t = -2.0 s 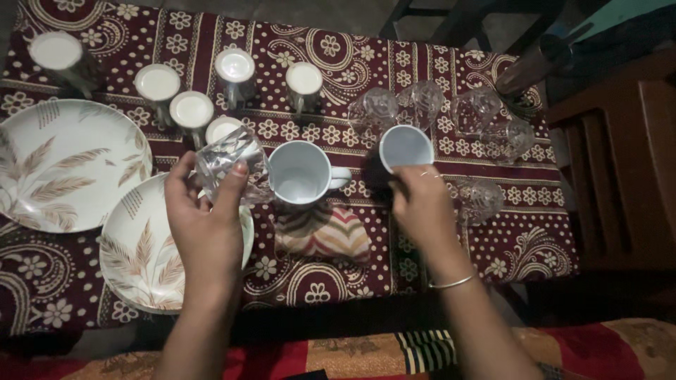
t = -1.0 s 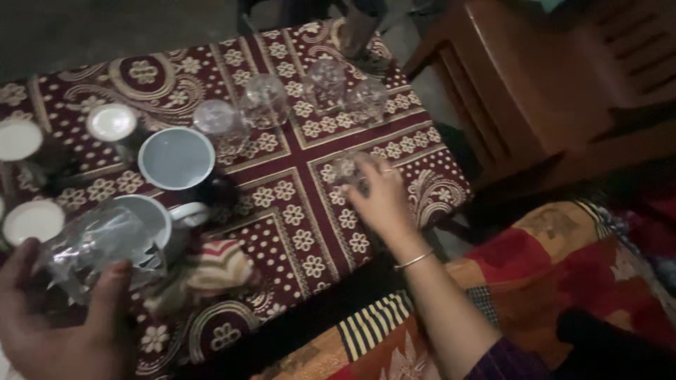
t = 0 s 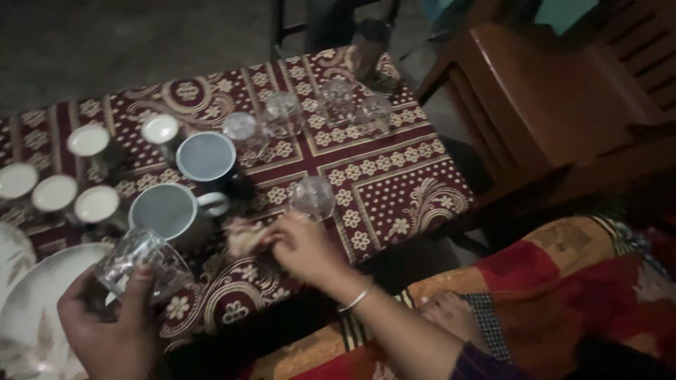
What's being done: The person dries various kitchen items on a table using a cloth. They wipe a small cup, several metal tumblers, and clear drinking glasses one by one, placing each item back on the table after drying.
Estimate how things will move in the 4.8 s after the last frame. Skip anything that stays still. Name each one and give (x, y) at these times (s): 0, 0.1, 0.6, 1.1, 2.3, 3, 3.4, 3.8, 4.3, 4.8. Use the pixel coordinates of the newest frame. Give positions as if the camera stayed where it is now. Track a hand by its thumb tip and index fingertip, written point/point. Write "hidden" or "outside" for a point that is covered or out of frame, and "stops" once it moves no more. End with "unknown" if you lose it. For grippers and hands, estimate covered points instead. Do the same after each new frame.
clear glass cup: (143, 267) (133, 267) (142, 261) (217, 279) (227, 258) (222, 255) (219, 253) (211, 254) (201, 258) (205, 257)
zigzag patterned cloth: (251, 239) (259, 237) (310, 216) (239, 282) (247, 248) (231, 245) (241, 261) (236, 244) (193, 261) (196, 258)
left hand: (145, 270)/(99, 274) (129, 268)/(93, 274) (133, 259)/(114, 250) (209, 269)/(213, 255) (214, 253)/(217, 244) (205, 238)/(217, 241) (220, 252)/(204, 236) (202, 245)/(202, 241) (180, 236)/(220, 235) (178, 235)/(227, 246)
right hand: (281, 242)/(270, 238) (289, 239)/(281, 235) (327, 208)/(321, 206) (240, 225)/(203, 264) (256, 217)/(235, 232) (225, 232)/(222, 257) (239, 216)/(217, 231) (231, 235)/(222, 248) (178, 271)/(185, 271) (191, 275)/(198, 280)

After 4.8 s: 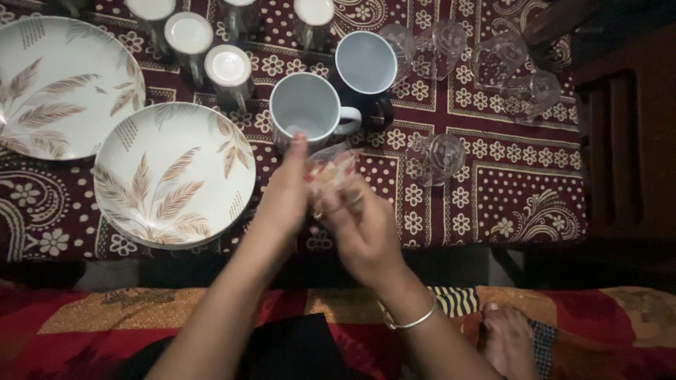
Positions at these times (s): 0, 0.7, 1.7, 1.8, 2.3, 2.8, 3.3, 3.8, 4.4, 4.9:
clear glass cup: (328, 177) (352, 175) (326, 176) (340, 182) (354, 190) (324, 168) (330, 172) (326, 154) (345, 167) (349, 156)
zigzag patterned cloth: (334, 177) (377, 177) (336, 161) (348, 174) (364, 205) (330, 166) (334, 178) (429, 136) (358, 166) (366, 157)
left hand: (302, 141)/(338, 172) (355, 193)/(355, 138) (300, 149)/(331, 178) (324, 160)/(336, 166) (346, 179)/(340, 152) (293, 145)/(313, 147) (314, 154)/(327, 140) (310, 150)/(311, 134) (346, 191)/(326, 141) (359, 174)/(335, 126)
right hand: (328, 195)/(320, 200) (393, 159)/(367, 165) (327, 212)/(321, 179) (341, 190)/(324, 196) (395, 146)/(355, 156) (331, 194)/(310, 180) (332, 212)/(316, 195) (483, 156)/(422, 122) (385, 132)/(347, 148) (406, 159)/(365, 160)

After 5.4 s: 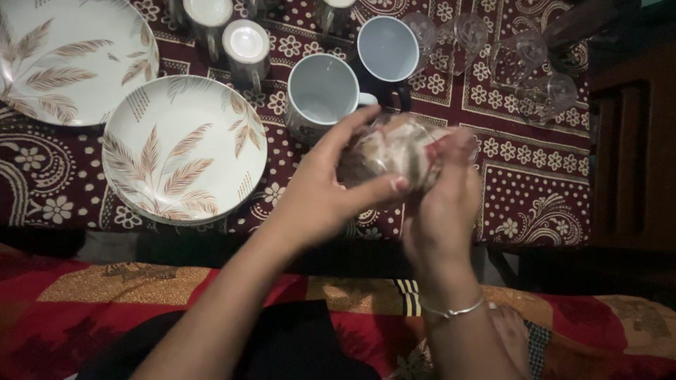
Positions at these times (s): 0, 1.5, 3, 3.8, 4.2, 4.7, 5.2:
clear glass cup: (382, 154) (391, 167) (386, 171) (396, 182) (401, 188) (348, 150) (332, 160)
zigzag patterned cloth: (404, 151) (417, 139) (395, 174) (381, 117) (413, 185) (385, 164) (355, 127)
left hand: (403, 191)/(375, 106) (417, 210)/(383, 114) (377, 142)/(358, 172) (367, 151)/(391, 140) (387, 158)/(413, 170) (319, 100)/(342, 115) (315, 113)/(356, 115)
right hand: (477, 134)/(423, 136) (433, 126)/(404, 129) (421, 121)/(383, 108) (388, 141)/(375, 115) (431, 124)/(387, 126) (403, 165)/(382, 153) (346, 196)/(355, 121)

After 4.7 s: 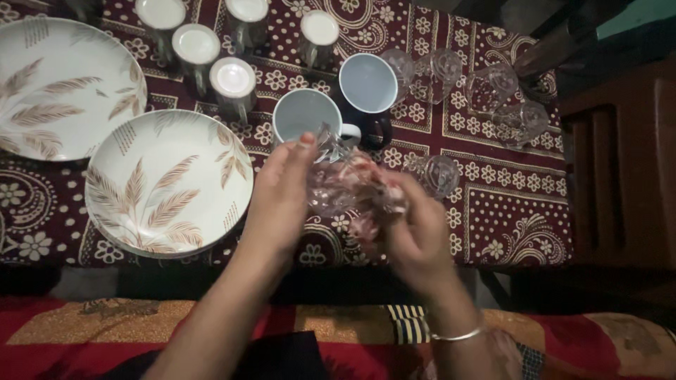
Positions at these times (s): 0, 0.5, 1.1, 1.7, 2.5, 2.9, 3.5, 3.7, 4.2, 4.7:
clear glass cup: (333, 179) (317, 191) (345, 180) (317, 154) (359, 188) (341, 198) (377, 187) (379, 188) (385, 194) (368, 190)
zigzag patterned cloth: (368, 192) (335, 162) (336, 188) (315, 168) (375, 194) (342, 210) (400, 186) (428, 179) (407, 198) (464, 192)
left hand: (304, 136)/(327, 147) (301, 147)/(339, 147) (330, 164)/(337, 163) (271, 126)/(310, 134) (365, 202)/(355, 159) (318, 159)/(326, 182) (395, 205)/(363, 152) (399, 223)/(365, 148) (384, 215)/(405, 158) (375, 198)/(368, 166)
right hand: (384, 192)/(365, 181) (328, 226)/(336, 156) (351, 193)/(312, 200) (302, 169)/(293, 184) (373, 141)/(352, 164) (336, 222)/(321, 206) (440, 158)/(393, 167) (491, 148)/(436, 151) (407, 168)/(376, 183) (534, 171)/(457, 187)

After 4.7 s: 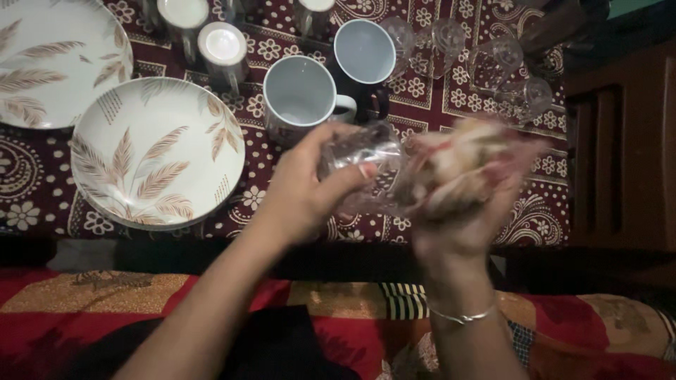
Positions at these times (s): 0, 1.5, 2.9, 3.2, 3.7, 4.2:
clear glass cup: (361, 164) (362, 182) (379, 151) (369, 156) (353, 165) (371, 150)
zigzag patterned cloth: (463, 167) (396, 182) (417, 125) (382, 119) (380, 116) (402, 141)
left hand: (368, 171)/(362, 139) (382, 215)/(382, 125) (381, 185)/(359, 115) (352, 171)/(360, 119) (341, 183)/(354, 120) (364, 191)/(341, 111)
right hand: (538, 146)/(455, 161) (415, 131)/(371, 129) (438, 105)/(388, 91) (359, 148)/(408, 94) (354, 141)/(398, 89) (427, 110)/(374, 105)

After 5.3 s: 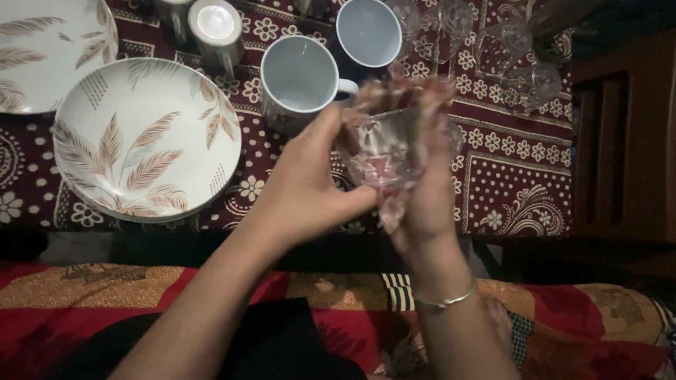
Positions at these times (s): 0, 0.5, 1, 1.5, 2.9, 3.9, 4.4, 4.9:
clear glass cup: (380, 150) (362, 165) (360, 164) (375, 154) (376, 146) (360, 143) (354, 149) (348, 154)
zigzag patterned cloth: (407, 127) (391, 118) (384, 137) (400, 158) (399, 148) (397, 118) (391, 116) (389, 118)
left hand: (378, 188)/(362, 128) (364, 188)/(350, 105) (364, 193)/(351, 131) (368, 187)/(358, 114) (366, 183)/(355, 105) (352, 185)/(350, 110) (349, 182)/(355, 129) (350, 181)/(362, 109)
right hand: (429, 106)/(383, 90) (380, 140)/(407, 98) (396, 133)/(395, 114) (431, 120)/(377, 111) (431, 119)/(378, 110) (365, 138)/(409, 82) (348, 144)/(402, 88) (352, 141)/(402, 86)

